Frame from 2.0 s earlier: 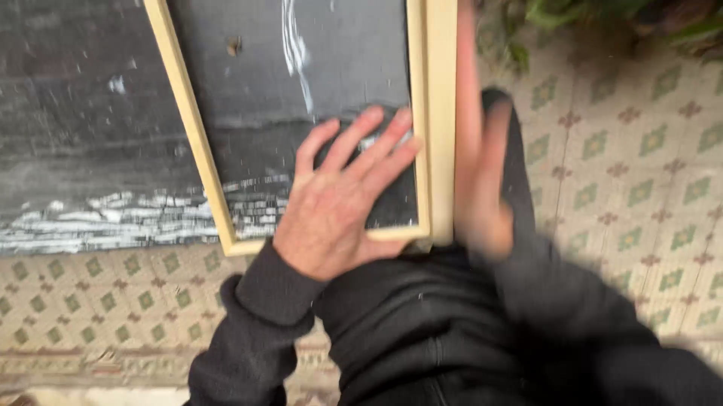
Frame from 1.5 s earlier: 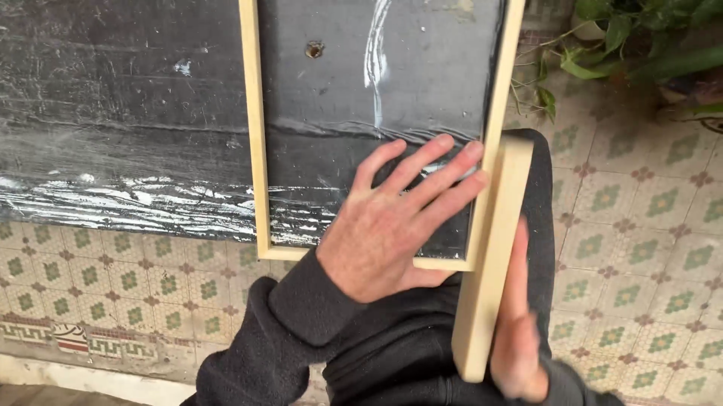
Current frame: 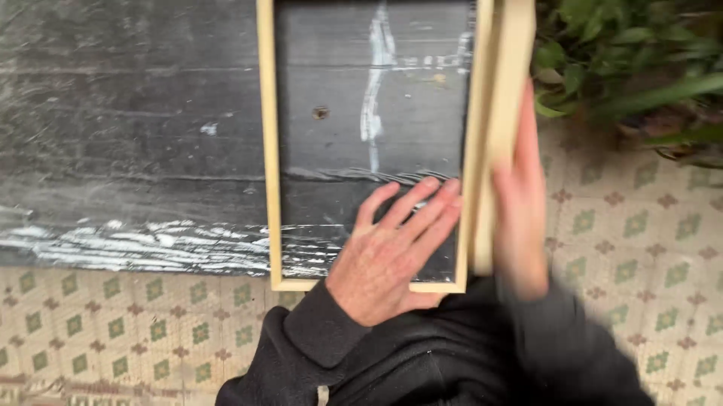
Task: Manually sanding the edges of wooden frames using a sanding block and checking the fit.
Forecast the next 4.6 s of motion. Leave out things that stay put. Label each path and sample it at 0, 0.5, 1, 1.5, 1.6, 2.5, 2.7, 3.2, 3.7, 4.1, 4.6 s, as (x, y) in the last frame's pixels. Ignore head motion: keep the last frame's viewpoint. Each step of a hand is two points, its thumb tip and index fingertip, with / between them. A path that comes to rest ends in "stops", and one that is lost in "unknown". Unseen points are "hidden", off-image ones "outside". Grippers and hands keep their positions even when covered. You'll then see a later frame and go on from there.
rectangular wooden frame: (371, 138) (375, 155) (374, 161) (374, 144) (368, 130) (464, 148) (464, 148) (421, 207) (341, 181) (352, 192) (343, 193)
long wooden sanding block: (505, 130) (495, 62) (483, 56) (556, 211) (550, 223) (563, 238) (560, 230) (590, 239) (489, 289) (471, 283) (485, 169)
left hand: (440, 308)/(456, 202) (438, 308)/(460, 207) (435, 312)/(455, 210) (442, 300)/(442, 209) (437, 296)/(441, 228) unknown
right hand: (498, 156)/(527, 84) (490, 46)/outside (479, 32)/outside (555, 217)/(571, 183) (551, 232)/(565, 201) (560, 245)/(577, 206) (562, 240)/(576, 199) (599, 257)/(615, 208) (491, 310)/(496, 253) (472, 308)/(487, 250) (519, 179)/(505, 109)

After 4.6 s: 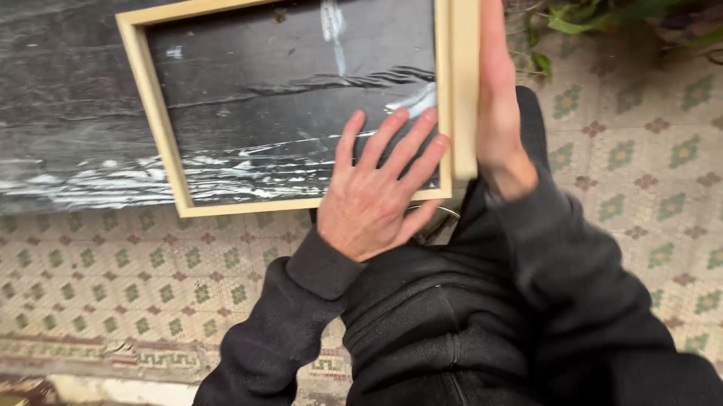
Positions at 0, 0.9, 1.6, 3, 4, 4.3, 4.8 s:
rectangular wooden frame: (299, 104) (289, 97) (292, 108) (296, 82) (351, 78) (340, 81) (329, 75)
long wooden sanding block: (465, 73) (464, 31) (467, 77) outside outside (456, 2) outside
left hand: (434, 202)/(440, 136) (439, 208)/(439, 127) (443, 214)/(439, 135) (439, 203)/(439, 126) (427, 214)/(426, 143) (427, 209)/(425, 136) (438, 206)/(452, 122)
right hand: (499, 70)/(486, 1) (542, 50)/outside (534, 123)/(494, 32) outside (459, 40)/outside (467, 58)/outside outside

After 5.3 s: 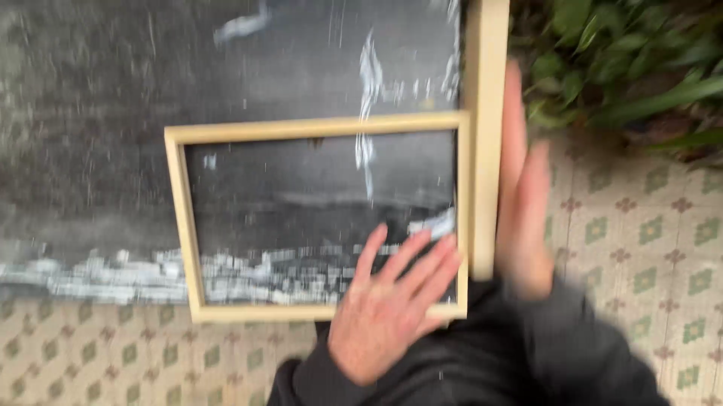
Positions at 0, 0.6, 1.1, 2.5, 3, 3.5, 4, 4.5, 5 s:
rectangular wooden frame: (324, 218) (328, 218) (332, 224) (316, 232) (309, 208) (315, 215) (321, 220) (316, 230) (316, 233)
long wooden sanding block: (487, 135) (491, 278) (499, 177) (484, 228) (474, 302) (474, 295) (488, 241) (480, 174) (469, 144)
left hand: (442, 327)/(457, 255) (448, 328)/(464, 253) (445, 328)/(463, 254) (443, 322)/(451, 250) (439, 314)/(448, 239) (444, 313)/(448, 241) (439, 315)/(448, 240) (448, 318)/(450, 244) (436, 317)/(446, 246)
right hand: (543, 187)/(506, 109) (491, 265)/(515, 204) (496, 200)/(518, 135) (477, 246)/(503, 176) (472, 314)/(489, 258) (471, 327)/(477, 289) (485, 259)/(506, 189) (478, 192)/(505, 126) (474, 154)/(482, 122)

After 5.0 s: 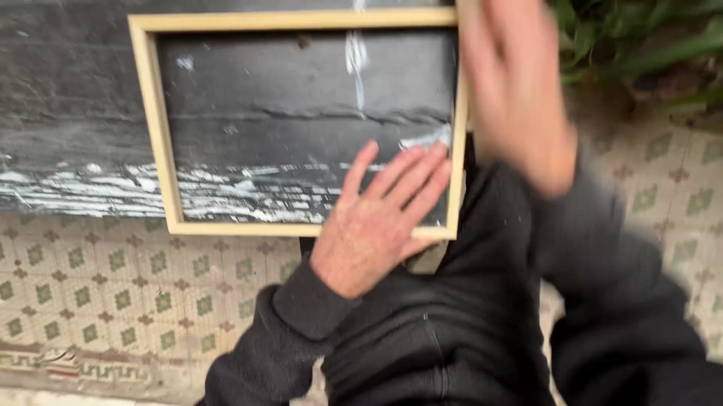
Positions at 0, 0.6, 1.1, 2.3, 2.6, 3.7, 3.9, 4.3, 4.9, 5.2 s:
rectangular wooden frame: (305, 126) (319, 101) (364, 83) (407, 89) (407, 89) (335, 81) (333, 80) (333, 82) (319, 118) (310, 132)
long wooden sanding block: (477, 45) (515, 213) (491, 217) (518, 209) (499, 206) (469, 131) (471, 129) (464, 138) (483, 129) (483, 150)
left hand: (429, 243)/(445, 159) (429, 250)/(445, 157) (426, 208)/(462, 166) (451, 55)/outside (479, 178)/(473, 42) (415, 218)/(447, 142) (412, 212)/(441, 134) (411, 214)/(438, 138) (422, 226)/(451, 146) (424, 234)/(448, 153)
right hand: (482, 58)/(494, 16) (525, 218)/(538, 179) (506, 232)/(509, 189) (525, 222)/(530, 178) (507, 216)/(508, 169) (467, 135)/(492, 75) (468, 174)/(490, 110) (461, 149)/(480, 89) (538, 171)/(501, 101) (531, 167)/(495, 113)

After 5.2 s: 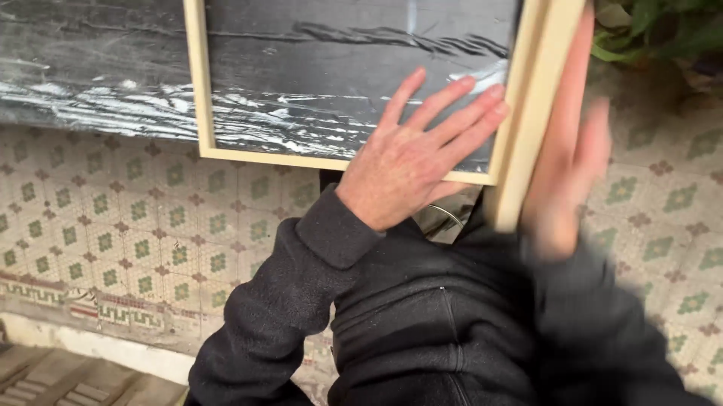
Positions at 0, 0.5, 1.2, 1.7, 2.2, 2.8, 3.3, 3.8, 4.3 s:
rectangular wooden frame: (356, 73) (350, 51) (382, 43) (422, 26) (380, 22) (398, 23) (402, 18) (417, 12) (378, 28)
long wooden sanding block: (539, 104) (545, 34) (563, 179) (557, 186) (584, 170) (589, 171) (587, 171) (564, 178) (569, 188)
left hand: (462, 199)/(500, 105) (465, 198)/(500, 104) (463, 191)/(504, 125) (507, 97)/(527, 23) (456, 181)/(473, 107) (457, 168)/(478, 148) (480, 180)/(477, 136) (481, 136)/(489, 116) (525, 18)/(473, 20)
right hand: (595, 117)/(556, 67) (550, 45)/outside (584, 180)/(581, 149) (571, 187)/(566, 149) (596, 183)/(603, 138) (599, 185)/(608, 139) (600, 184)/(609, 138) (580, 195)/(586, 148) (582, 198)/(584, 144)

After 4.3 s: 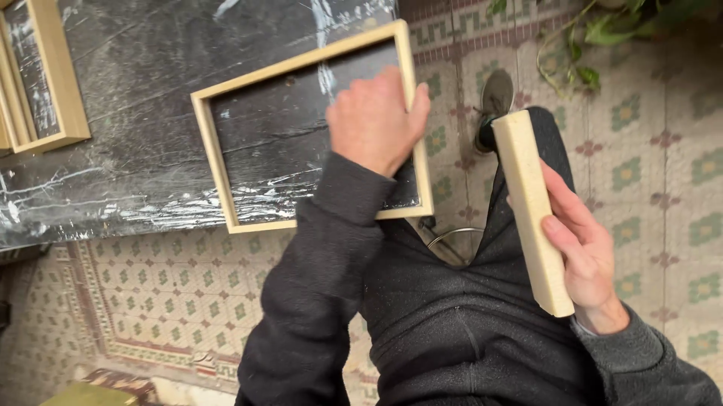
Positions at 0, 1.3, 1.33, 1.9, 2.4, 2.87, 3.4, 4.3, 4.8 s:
rectangular wooden frame: (314, 133) (326, 119) (324, 120) (334, 111) (328, 107) (334, 133) (339, 146) (341, 136) (327, 120)
long wooden sanding block: (532, 214) (450, 226) (448, 224) (431, 134) (421, 115) (438, 115) (423, 157) (430, 185) (418, 209)
left hand: (429, 91)/(391, 103) (417, 222)/(395, 177) (420, 217)/(399, 167) (418, 222)/(413, 154) (422, 216)/(410, 147) (435, 213)/(416, 140) (443, 223)/(418, 144) (441, 223)/(417, 146) (435, 218)/(408, 142)
right hand: (543, 222)/(539, 169) (452, 244)/(467, 190) (452, 244)/(467, 191) (439, 154)/(442, 104) (417, 69)/(395, 63) (475, 102)/(449, 76) (451, 190)/(449, 124) (449, 198)/(455, 136) (436, 229)/(449, 154)

